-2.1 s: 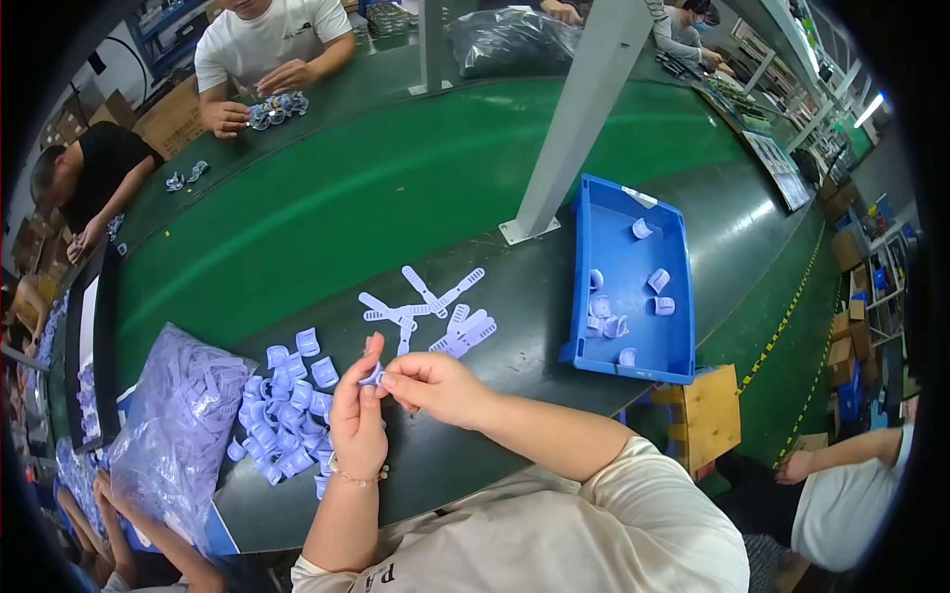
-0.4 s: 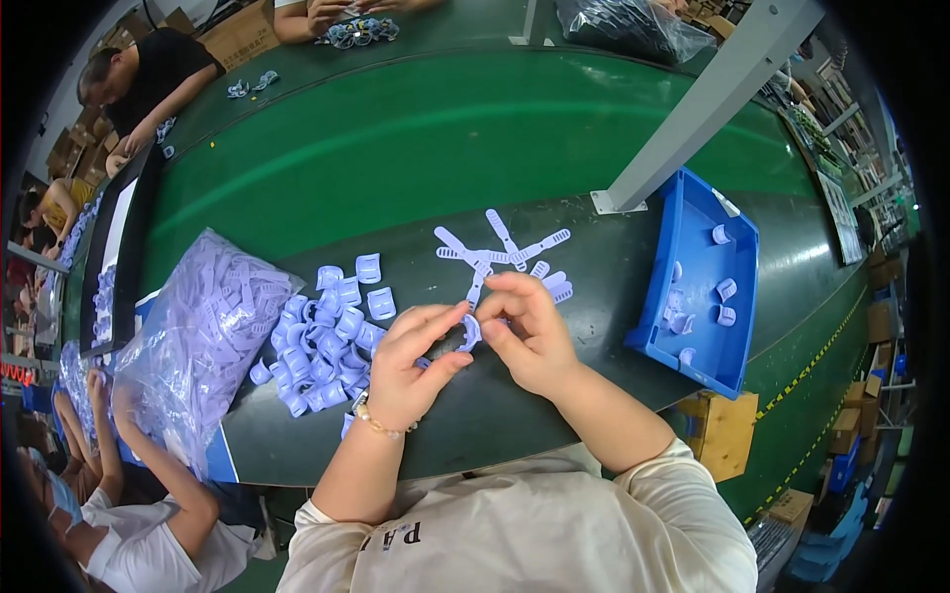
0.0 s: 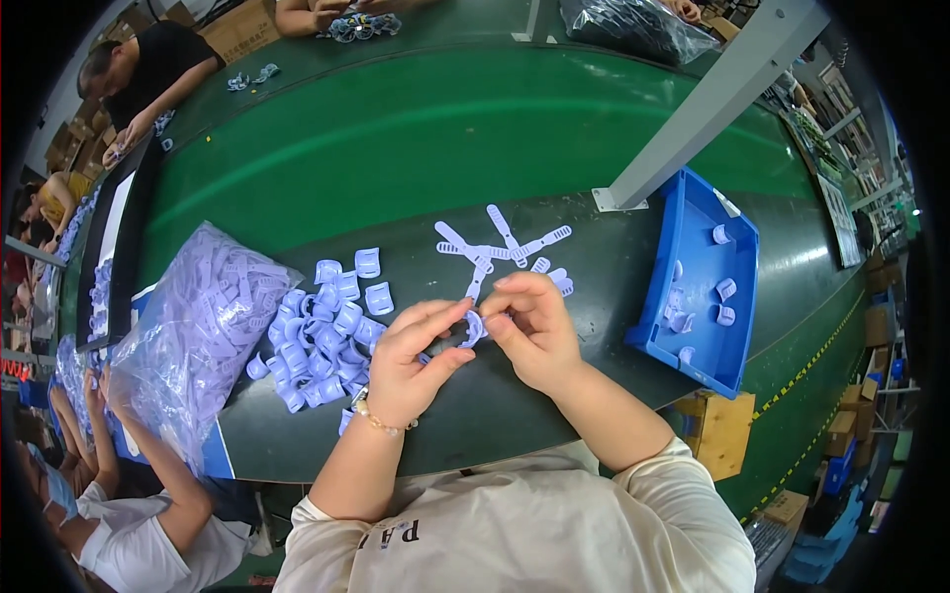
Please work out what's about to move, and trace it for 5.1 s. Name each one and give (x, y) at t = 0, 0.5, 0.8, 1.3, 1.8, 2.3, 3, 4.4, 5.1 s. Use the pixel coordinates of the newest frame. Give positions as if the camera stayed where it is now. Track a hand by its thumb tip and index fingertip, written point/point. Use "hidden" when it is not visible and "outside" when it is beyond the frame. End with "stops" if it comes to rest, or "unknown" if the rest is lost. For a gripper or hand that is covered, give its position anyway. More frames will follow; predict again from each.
lavender curved plastic shell: (473, 328) (478, 340) (447, 330) (456, 308) (451, 307) (452, 305) (454, 314) (476, 324) (476, 333)
lavender slotted plastic strap: hidden hidden hidden hidden hidden hidden (450, 353) (499, 305) (494, 307)
left hand: (473, 357)/(466, 302) (469, 360)/(469, 312) (460, 352)/(456, 291) (461, 329)/(459, 281) (460, 326)/(456, 287) (457, 318)/(457, 284) (450, 311)/(469, 291) (470, 335)/(471, 286) (470, 348)/(461, 282)
right hand: (487, 326)/(495, 285) (487, 342)/(473, 325) (469, 357)/(468, 347) (473, 336)/(475, 326) (464, 331)/(471, 322) (477, 311)/(481, 304) (473, 322)/(477, 316) (493, 302)/(493, 294) (485, 307)/(491, 301)

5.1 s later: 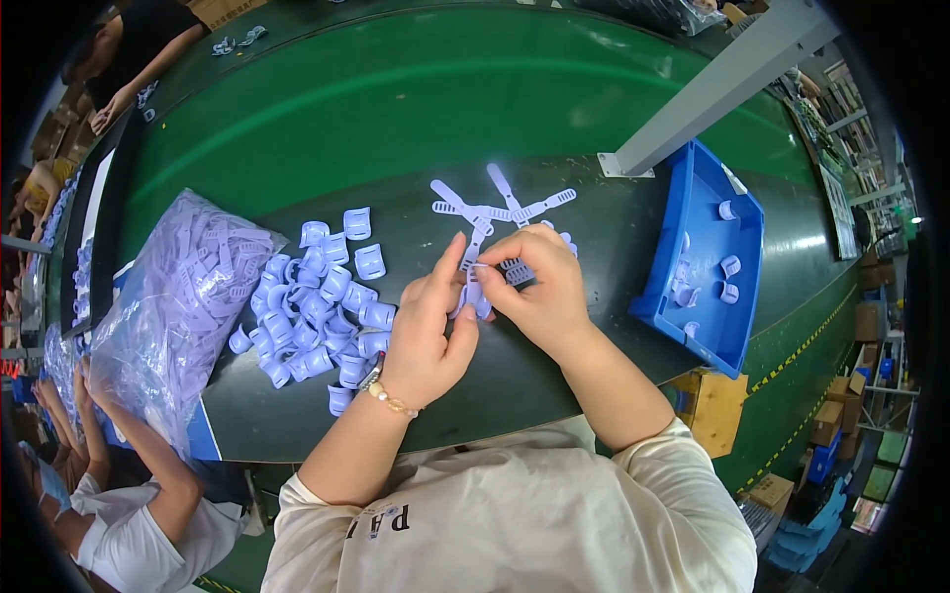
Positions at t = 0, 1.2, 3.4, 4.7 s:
lavender curved plastic shell: (475, 299) (446, 281) (461, 296) (483, 300)
lavender slotted plastic strap: (494, 271) (450, 288) (462, 296) (486, 304)
left hand: (467, 316)/(459, 244) (451, 295)/(411, 219) (444, 308)/(455, 248) (471, 310)/(494, 291)
right hand: (485, 272)/(492, 265) (463, 301)/(457, 282) (463, 303)/(469, 278) (486, 288)/(481, 286)

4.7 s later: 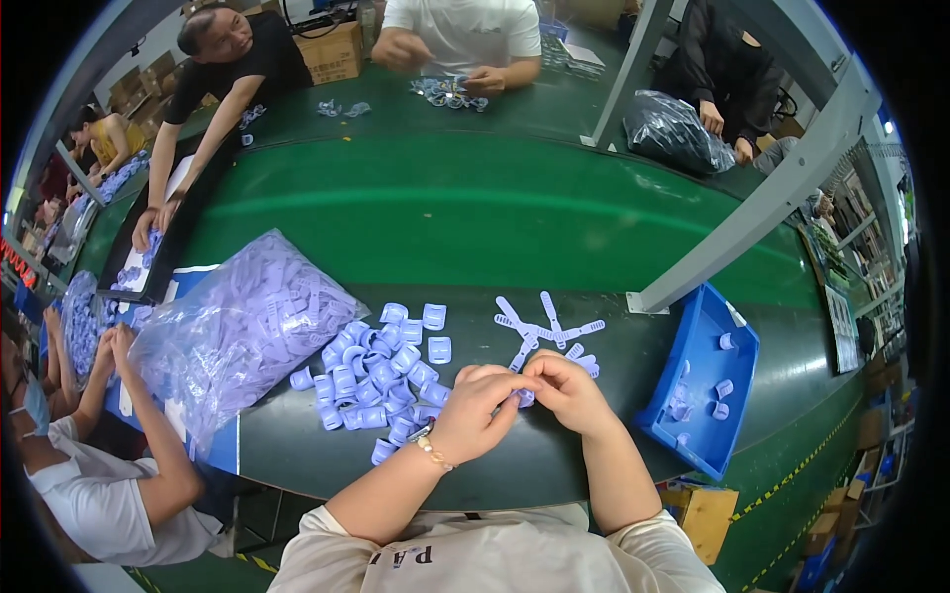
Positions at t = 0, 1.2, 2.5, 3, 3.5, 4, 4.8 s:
lavender curved plastic shell: (524, 396) (530, 354) (510, 364) stops
lavender slotted plastic strap: (525, 399) (527, 366) (520, 387) (514, 377) (516, 381) (510, 382) (509, 375)
left hand: (514, 401)/(535, 389) (511, 389)/(516, 367) (506, 376)/(505, 370) (502, 381)/(502, 376) (508, 392)/(508, 382) stops
right hand: (527, 387)/(523, 385) (538, 369)/(539, 363) (530, 387)/(523, 385) (521, 380)/(529, 373) (521, 372)/(527, 371) (515, 380)/(525, 375) (513, 383)/(513, 363)

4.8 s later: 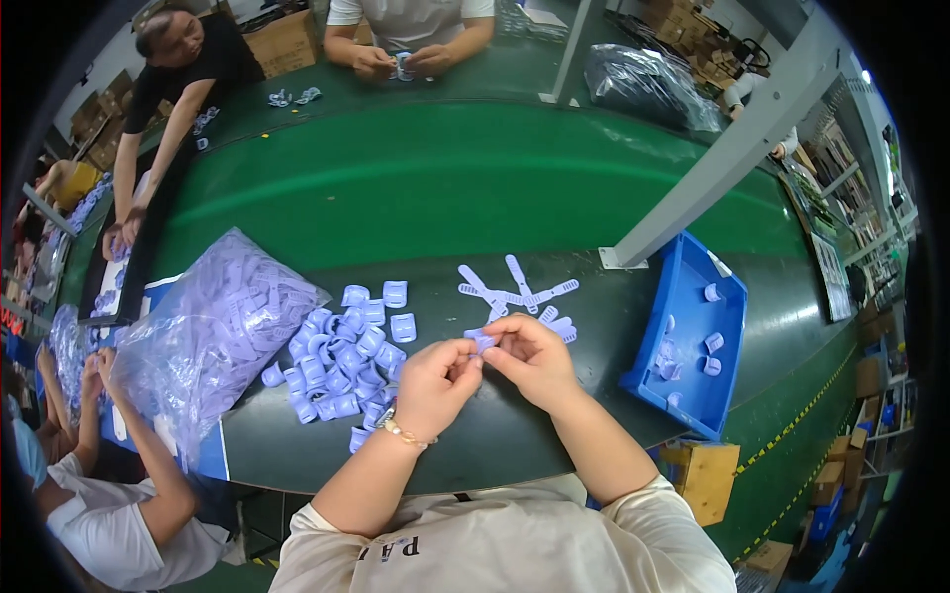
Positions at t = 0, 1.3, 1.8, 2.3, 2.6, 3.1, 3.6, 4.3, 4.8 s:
lavender slotted plastic strap: (482, 347) (503, 347) (489, 339) (484, 343) (487, 340) (483, 338) (493, 347) (486, 340) (489, 339)
right hand: (488, 355)/(486, 334) (511, 335)/(513, 335) (495, 349)/(500, 332) (492, 356)/(497, 341) (491, 353)/(494, 341) (495, 349)/(496, 338) stops

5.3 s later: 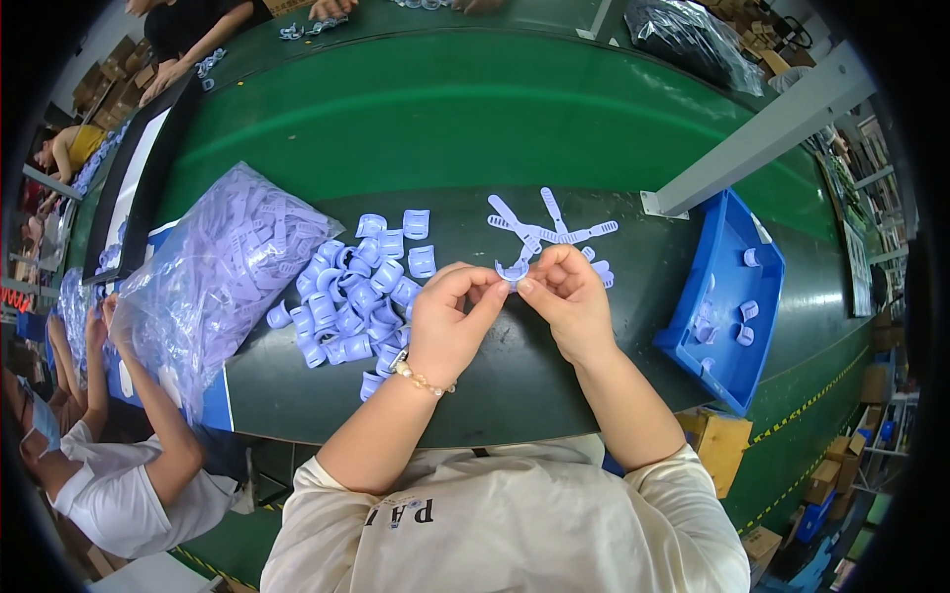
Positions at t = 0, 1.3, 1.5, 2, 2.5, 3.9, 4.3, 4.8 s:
lavender curved plastic shell: (512, 273) (512, 270) (564, 230) (752, 285) hidden hidden hidden hidden
lavender slotted plastic strap: (512, 283) (515, 276) (570, 234) (754, 288) hidden hidden hidden hidden
lavender curved plastic shell: (468, 347) (468, 347) (468, 347) (468, 347) (466, 343) (483, 258) (445, 239) (458, 239)
lavender slotted plastic strap: (527, 251) (527, 251) (527, 251) (527, 251) (518, 269) (518, 251) (460, 287) (460, 287)
left hand: (503, 288)/(497, 287) (494, 281)/(500, 277) (473, 273)/(485, 265) (451, 258)/(464, 254) (467, 356)/(462, 322) (493, 267)/(500, 240) (450, 251)/(456, 223) (455, 262)/(448, 220)
right hand: (523, 284)/(540, 267) (512, 295)/(523, 282) (568, 248)/(564, 236) (759, 303)/(746, 246) (539, 275)/(530, 263) (545, 261)/(532, 244) (555, 246)/(546, 237) (496, 306)/(488, 280)

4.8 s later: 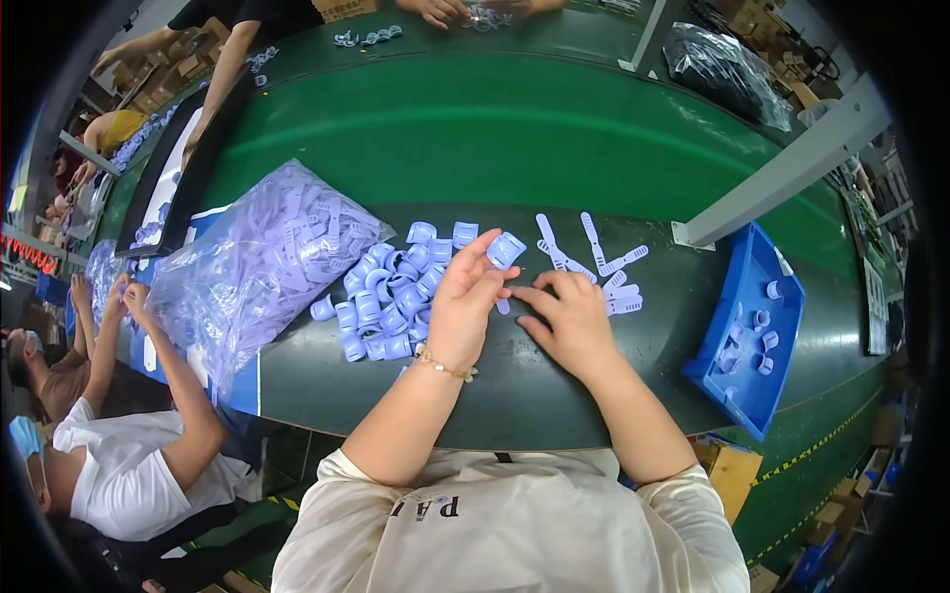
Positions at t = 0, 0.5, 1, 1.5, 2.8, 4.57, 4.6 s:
lavender curved plastic shell: (505, 251) (464, 255) (471, 254) (501, 267) (525, 277) (566, 283) (568, 282)
lavender slotted plastic strap: (502, 301) (518, 302) (569, 279) (534, 282) (547, 309) (595, 298) (596, 298)
left hand: (499, 273)/(494, 233) (445, 243)/(494, 239) (451, 246)/(479, 229) (483, 258)/(512, 248) (508, 272)/(528, 252) (562, 293)/(582, 272) (563, 293)/(583, 272)
right hand: (531, 318)/(526, 292) (524, 316)/(527, 297) (572, 277)/(557, 258) (550, 290)/(539, 265) (550, 297)/(539, 309) (595, 272)/(588, 279) (596, 274)/(588, 277)

